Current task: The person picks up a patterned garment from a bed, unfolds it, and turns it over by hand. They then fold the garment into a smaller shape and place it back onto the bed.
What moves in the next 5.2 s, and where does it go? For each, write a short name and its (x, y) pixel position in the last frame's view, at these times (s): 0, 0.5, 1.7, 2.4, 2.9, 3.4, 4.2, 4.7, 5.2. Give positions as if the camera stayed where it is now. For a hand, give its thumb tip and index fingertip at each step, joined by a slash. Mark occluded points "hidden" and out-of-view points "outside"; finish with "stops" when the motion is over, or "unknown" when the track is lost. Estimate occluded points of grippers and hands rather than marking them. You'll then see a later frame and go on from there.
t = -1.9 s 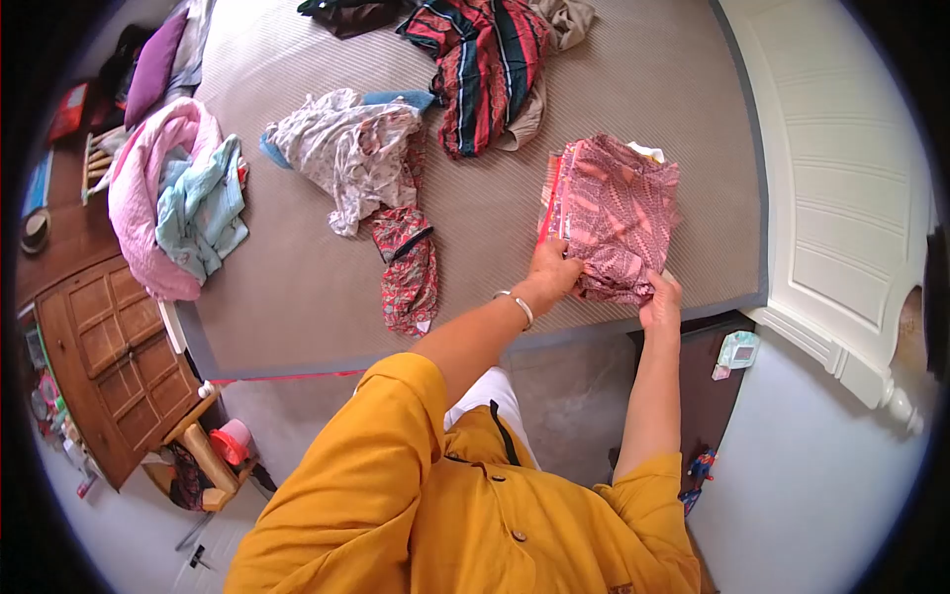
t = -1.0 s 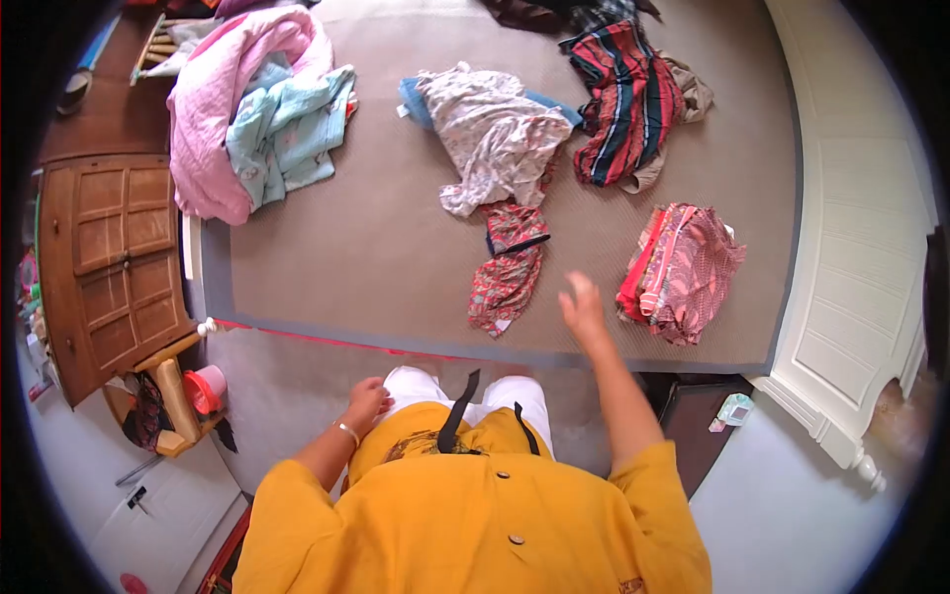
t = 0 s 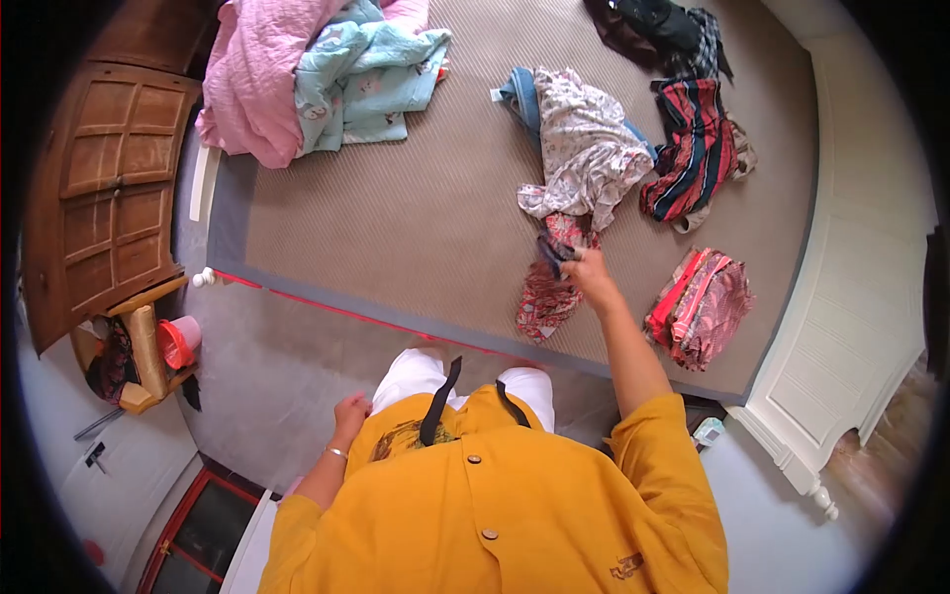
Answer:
red floral patterned garment: (552, 279) (520, 331) (583, 493) (258, 478) (116, 352) (89, 433) (201, 501) (165, 518) (128, 514)
left hand: (367, 401)/(364, 392) (459, 335)/(429, 252) (571, 545)/(591, 536) (71, 363)/(60, 340) unknown
right hand: (562, 268)/(557, 262) (604, 462)/(611, 424) (587, 546)/(573, 534) (708, 566)/(676, 548) (799, 507)/(777, 476) unknown

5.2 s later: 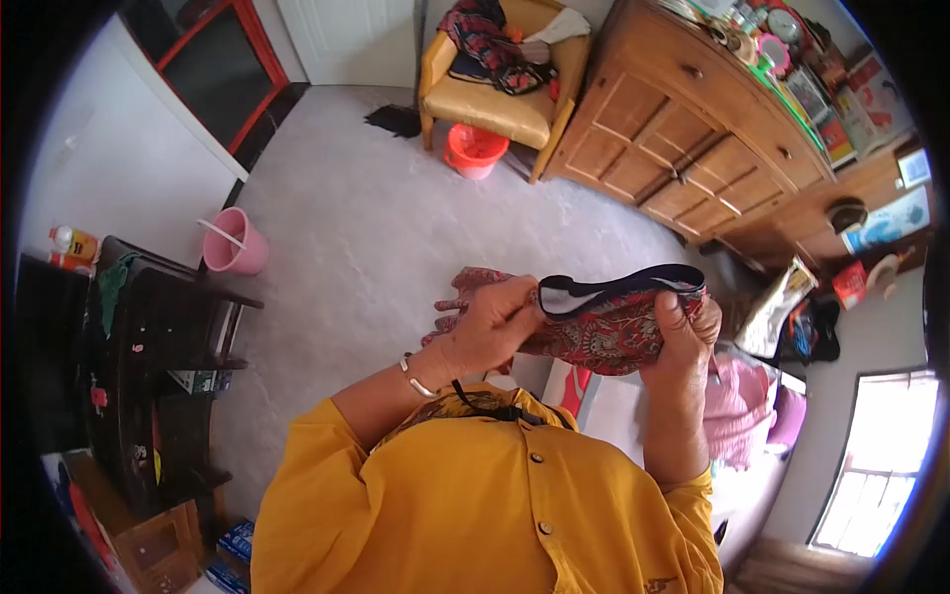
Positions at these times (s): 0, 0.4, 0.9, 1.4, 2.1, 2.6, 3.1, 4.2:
red floral patterned garment: (601, 327) (587, 184) (467, 103) (436, 40) outside outside outside outside
left hand: (544, 310)/(558, 299) (572, 139)/(580, 149) (475, 63)/(480, 61) (363, 98)/(370, 91) outside outside outside (334, 0)/(342, 0)
right hand: (663, 294)/(654, 286) (632, 165)/(625, 136) (486, 64)/(481, 57) outside outside outside outside outside

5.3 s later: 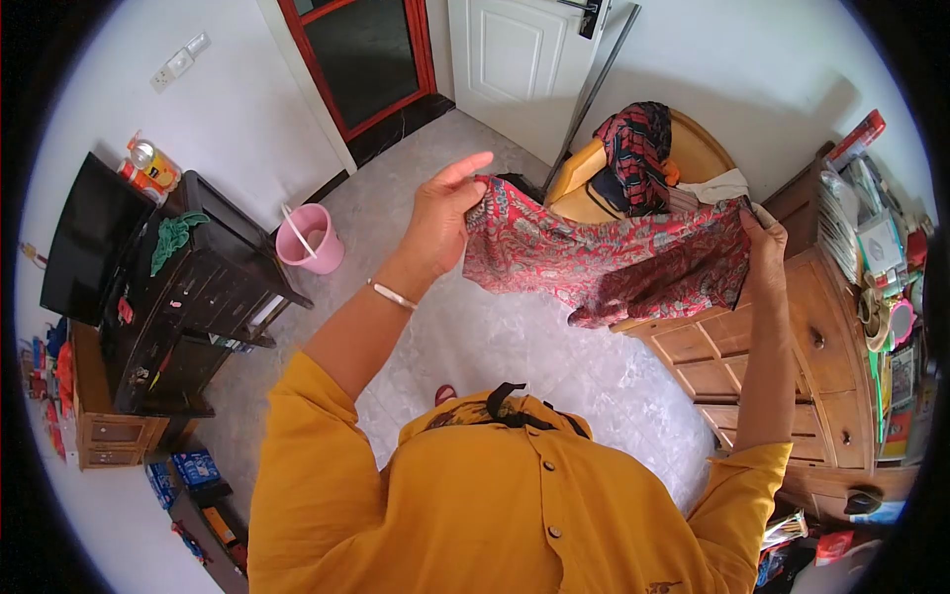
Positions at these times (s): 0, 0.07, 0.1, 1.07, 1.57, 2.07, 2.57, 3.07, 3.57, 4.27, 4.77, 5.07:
red floral patterned garment: (609, 260) (608, 262) (607, 264) (637, 271) (642, 246) (634, 228) (583, 173) (573, 170) (582, 168) (567, 234) (598, 313) (635, 320)
left hand: (481, 185)/(493, 164) (482, 195)/(495, 172) (484, 198)/(497, 175) (459, 196)/(468, 180) (450, 134)/(462, 120) (449, 20)/(460, 16) unknown
right hand: (743, 209)/(735, 203) (740, 212)/(733, 205) (740, 213)/(733, 206) (754, 238)/(748, 231) (775, 214)/(766, 212) (795, 191)/(784, 184) (696, 236)/(700, 221) (784, 136)/(775, 125) (816, 96)/(802, 74) (602, 241)/(627, 196) (630, 268)/(613, 256) (661, 292)/(629, 291)

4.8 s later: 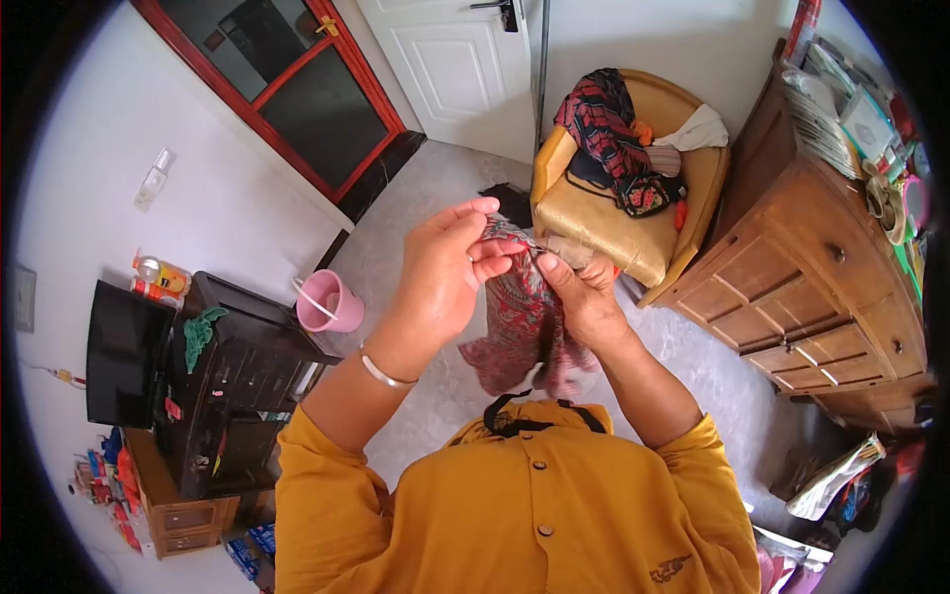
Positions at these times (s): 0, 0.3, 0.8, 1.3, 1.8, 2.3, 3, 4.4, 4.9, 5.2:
red floral patterned garment: (522, 312) (566, 307) (587, 328) (612, 347) (628, 345) (632, 346) (636, 343) (634, 339) (636, 332) (633, 326)
left hand: (478, 216)/(492, 206) (511, 269)/(521, 252) (558, 278)/(568, 281) (601, 319)/(608, 308) (596, 317)/(598, 320) (605, 309)/(611, 320) (612, 305)/(621, 312) (619, 325)/(624, 313) (616, 331)/(614, 311) (611, 314)/(612, 312)
right hand: (544, 256)/(525, 251) (585, 270)/(553, 279) (632, 299)/(598, 300) (626, 317)/(611, 326) (650, 314)/(627, 314) (653, 317)/(636, 318) (646, 316)/(634, 315) (646, 307)/(637, 302) (650, 296)/(643, 293) (651, 286)/(645, 281)

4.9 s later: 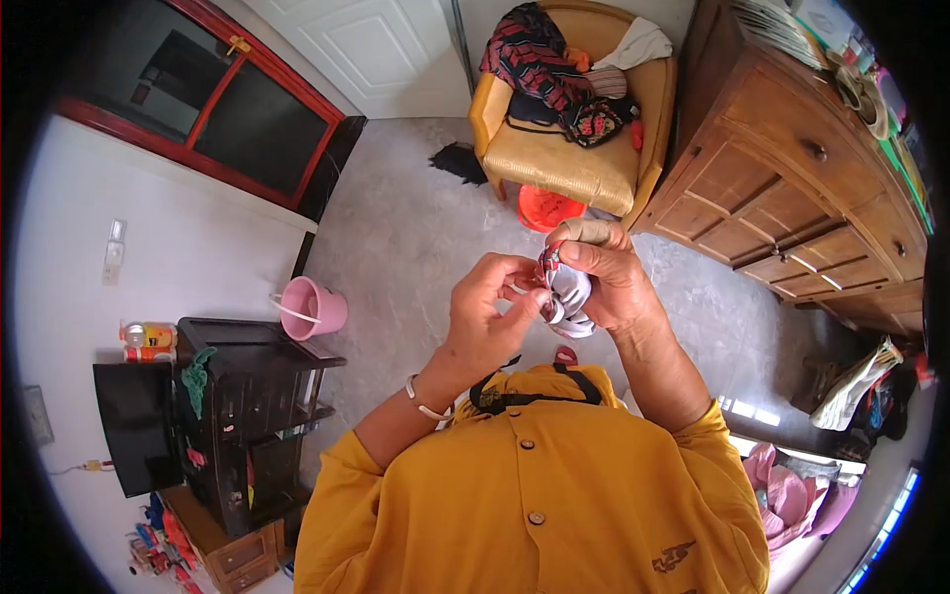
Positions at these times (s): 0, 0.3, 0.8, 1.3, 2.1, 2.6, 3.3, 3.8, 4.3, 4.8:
red floral patterned garment: (563, 293) (557, 287) (542, 292) (551, 298) (578, 287) (668, 276) (657, 183) (623, 119) (642, 96) (679, 98)
left hand: (543, 294)/(536, 271) (531, 276)/(535, 272) (515, 281)/(530, 274) (521, 284)/(538, 291) (554, 274)/(557, 282) (645, 229)/(643, 245) (645, 140)/(646, 162) (630, 97)/(631, 103) outside outside
right hand: (566, 249)/(557, 246) (564, 236)/(555, 231) (566, 229)/(558, 224) (574, 244)/(565, 235) (595, 238)/(583, 234) (690, 249)/(675, 236) (684, 185)/(678, 173) (647, 122)/(643, 111) (688, 195)/(686, 188) (745, 270)/(744, 261)

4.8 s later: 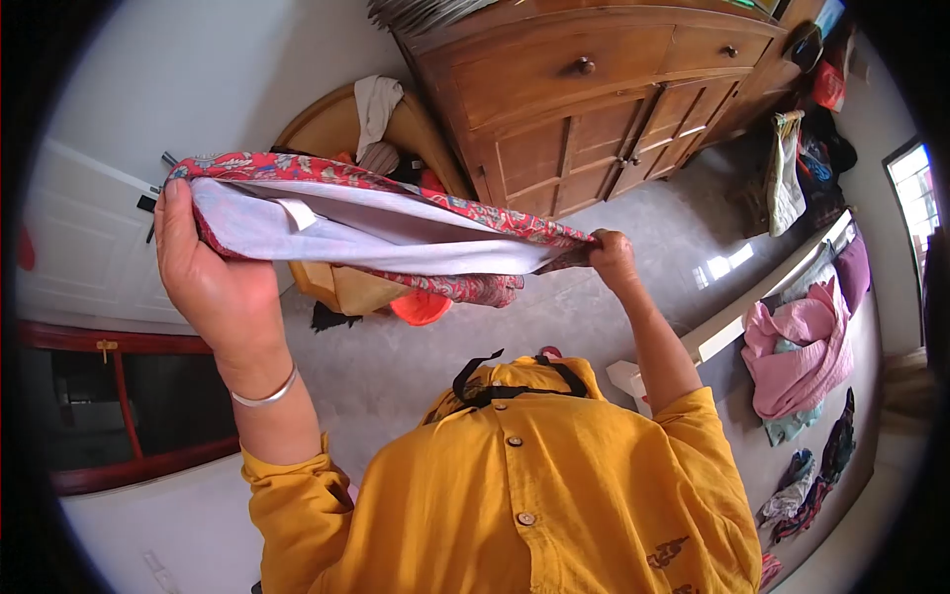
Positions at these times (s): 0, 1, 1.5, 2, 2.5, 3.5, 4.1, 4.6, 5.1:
red floral patterned garment: (386, 230) (345, 271) (352, 257) (342, 266) (335, 277) (318, 228) (314, 242) (289, 260) (285, 261)
left hand: (172, 188)/(190, 168) (142, 222)/(156, 203) (139, 226)/(152, 206) (128, 247)/(139, 228) (123, 273)/(132, 254) (144, 299)/(148, 290) (125, 283)/(133, 280) (131, 302)/(139, 302) (152, 279)/(161, 270)
right hand: (596, 249)/(591, 239) (543, 318)/(545, 301) (567, 276)/(548, 255) (578, 236)/(552, 238) (568, 237)/(558, 240) outside outside (575, 0)/outside (587, 126)/(571, 124)

